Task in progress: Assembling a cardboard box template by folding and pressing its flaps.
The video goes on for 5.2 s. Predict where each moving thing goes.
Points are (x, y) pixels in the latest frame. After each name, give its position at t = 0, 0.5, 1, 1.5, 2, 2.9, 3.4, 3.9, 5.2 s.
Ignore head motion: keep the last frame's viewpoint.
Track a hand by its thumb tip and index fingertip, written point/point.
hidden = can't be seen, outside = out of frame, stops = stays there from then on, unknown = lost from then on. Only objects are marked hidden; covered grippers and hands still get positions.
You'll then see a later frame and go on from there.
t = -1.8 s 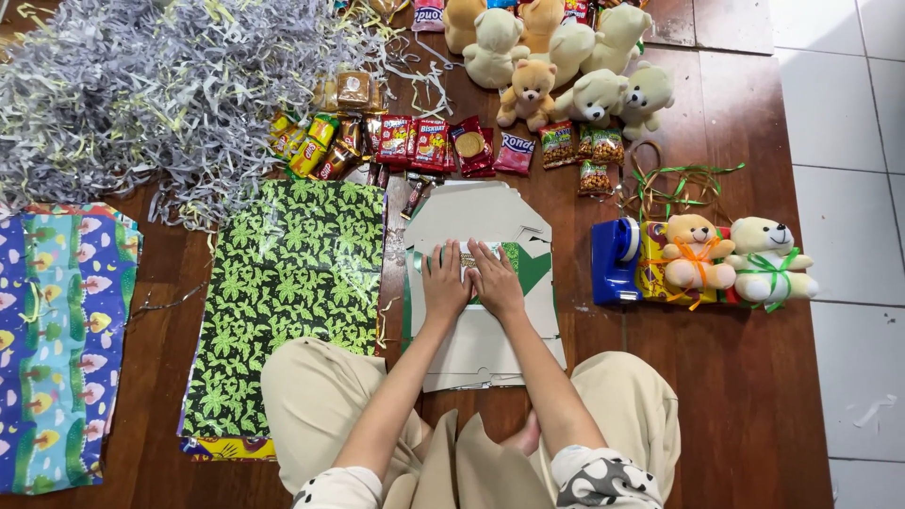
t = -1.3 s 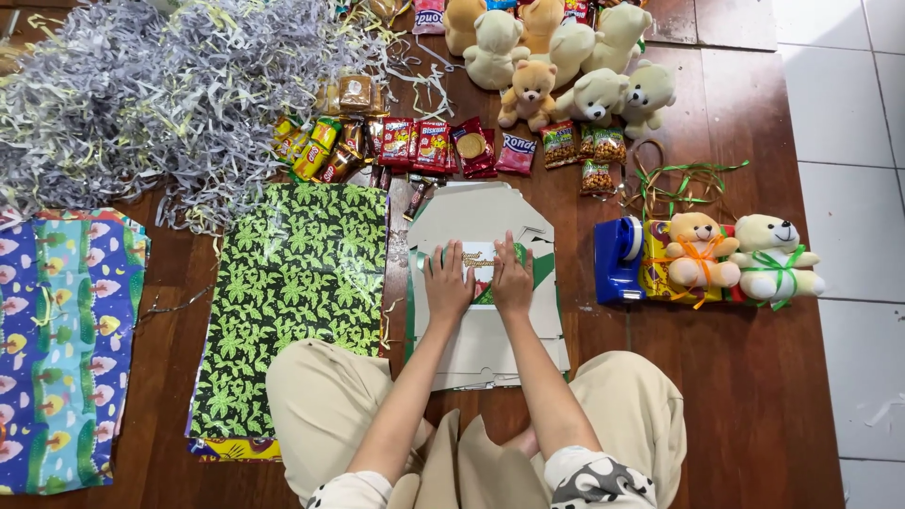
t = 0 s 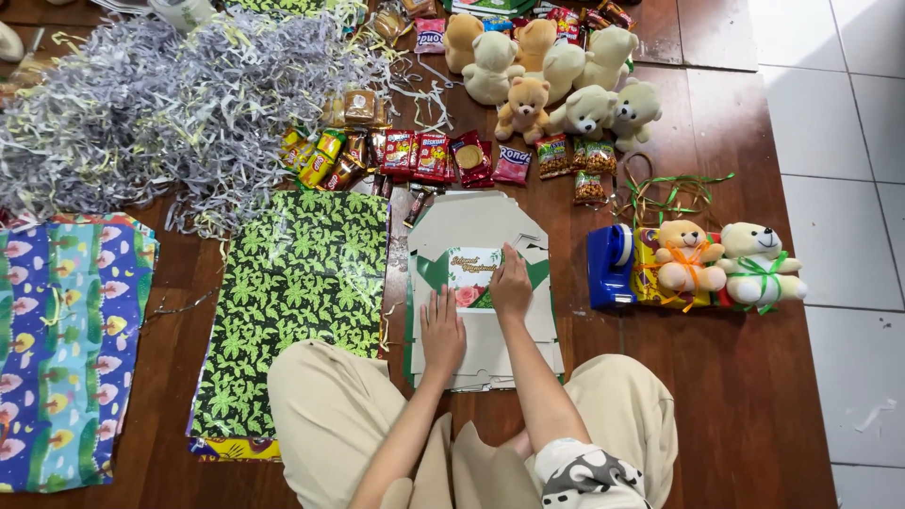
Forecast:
grey and green cardboard box template: (478, 303) (480, 303) (482, 302) (486, 296) (486, 294) (484, 280) stops
left hand: (458, 316)/(454, 289) (470, 334)/(464, 305) (471, 332)/(465, 304) (474, 332)/(461, 302) (476, 333)/(457, 304) (475, 331)/(462, 303) (471, 334)/(468, 304) (450, 359)/(448, 326) (453, 352)/(455, 337)
right hand: (504, 265)/(506, 244) (496, 268)/(496, 245) (468, 327)/(477, 293) (466, 335)/(479, 325) (464, 317)/(478, 301) (477, 315)/(483, 285) (481, 331)/(497, 304) (479, 330)/(497, 295) (459, 331)/(473, 303)

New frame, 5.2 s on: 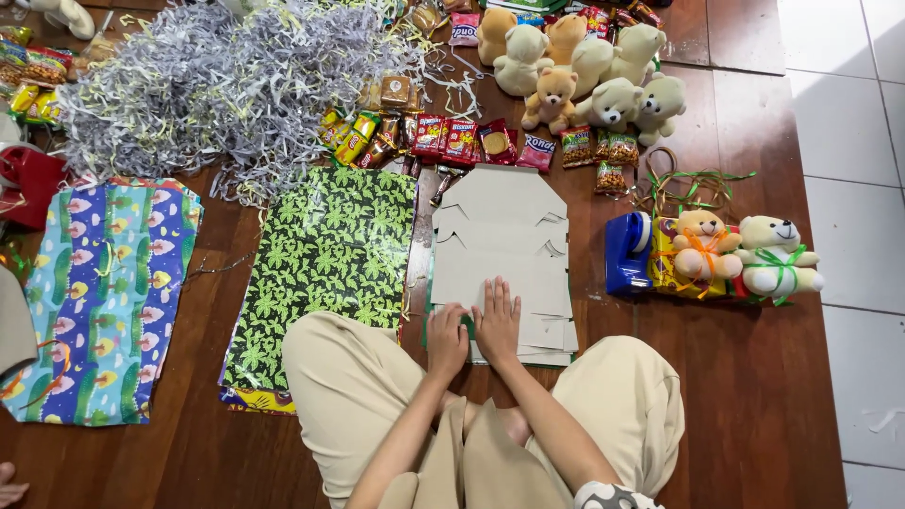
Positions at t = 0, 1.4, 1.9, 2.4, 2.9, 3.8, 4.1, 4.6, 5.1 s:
left hand: (465, 325)/(468, 312) (466, 304)/(470, 290) (451, 244)/(438, 231) (489, 255)/(480, 231) (486, 260)/(476, 235) (485, 266)/(475, 239) (488, 268)/(476, 242) (479, 263)/(467, 236) (482, 258)/(472, 231)
right hand: (471, 306)/(487, 280) (472, 302)/(474, 276) (472, 301)/(472, 276) (475, 302)/(477, 279) (481, 300)/(488, 275) (473, 246)/(478, 231) (446, 234)/(452, 216) (458, 223)/(479, 207) (434, 226)/(450, 198)

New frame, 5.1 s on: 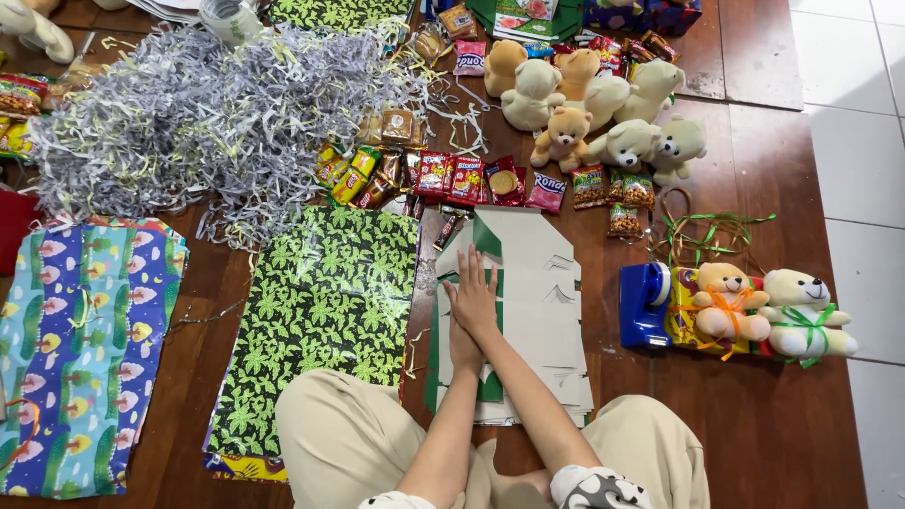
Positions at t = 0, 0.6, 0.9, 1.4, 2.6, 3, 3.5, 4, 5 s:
left hand: (494, 318)/(483, 288) (490, 323)/(481, 296) (492, 325)/(481, 299) (493, 325)/(483, 297) (488, 329)/(479, 287) (439, 316)/(438, 288) (524, 423)/(531, 396) (522, 411)/(515, 379) (524, 395)/(520, 371)
right hand: (442, 280)/(459, 249) (463, 251)/(467, 237) (457, 250)/(472, 231) (451, 240)/(475, 220) (553, 417)/(551, 389) (576, 383)/(580, 368) (575, 393)/(579, 389) (542, 387)/(538, 391) (548, 370)/(545, 353)

